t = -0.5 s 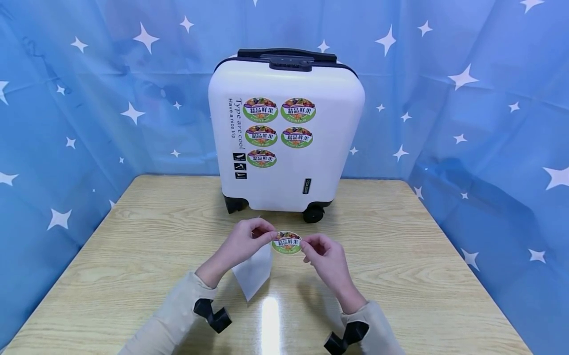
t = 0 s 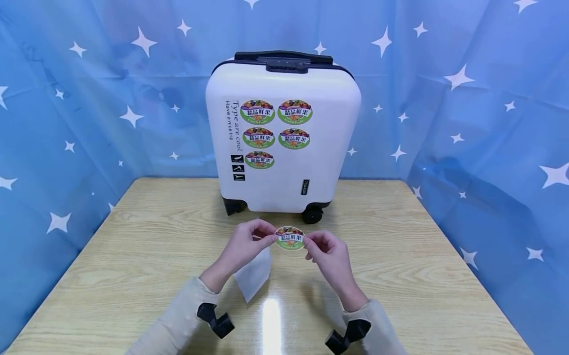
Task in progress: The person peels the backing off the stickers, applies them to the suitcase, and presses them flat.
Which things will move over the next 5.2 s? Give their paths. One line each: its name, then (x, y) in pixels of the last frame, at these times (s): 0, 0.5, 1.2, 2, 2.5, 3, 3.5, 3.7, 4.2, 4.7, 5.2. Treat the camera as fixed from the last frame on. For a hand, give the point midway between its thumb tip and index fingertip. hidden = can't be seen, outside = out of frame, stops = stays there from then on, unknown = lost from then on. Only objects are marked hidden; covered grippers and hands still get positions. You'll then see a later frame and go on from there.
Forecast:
oval colorful fruit sticker: (289, 238) (292, 232) (292, 223) (291, 195) (294, 184) (291, 176) (292, 168) (291, 166) (292, 162) stops
left hand: (284, 235) (284, 231) (284, 224) (283, 194) (285, 184) (283, 174) (285, 167) (284, 164) stops
right hand: (312, 240) (315, 235) (313, 227) (312, 199) (314, 187) (312, 177) (313, 169) stops

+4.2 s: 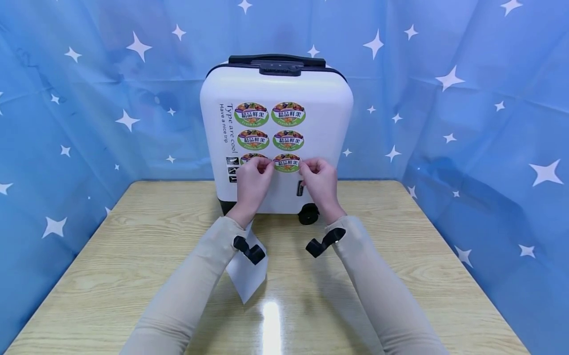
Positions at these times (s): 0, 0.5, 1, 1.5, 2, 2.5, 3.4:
left hand: (280, 162) (280, 161) (279, 161) (286, 156) (287, 157) (281, 160) (289, 173)
right hand: (307, 164) (306, 164) (307, 166) (298, 163) (298, 165) (305, 168) (301, 174)

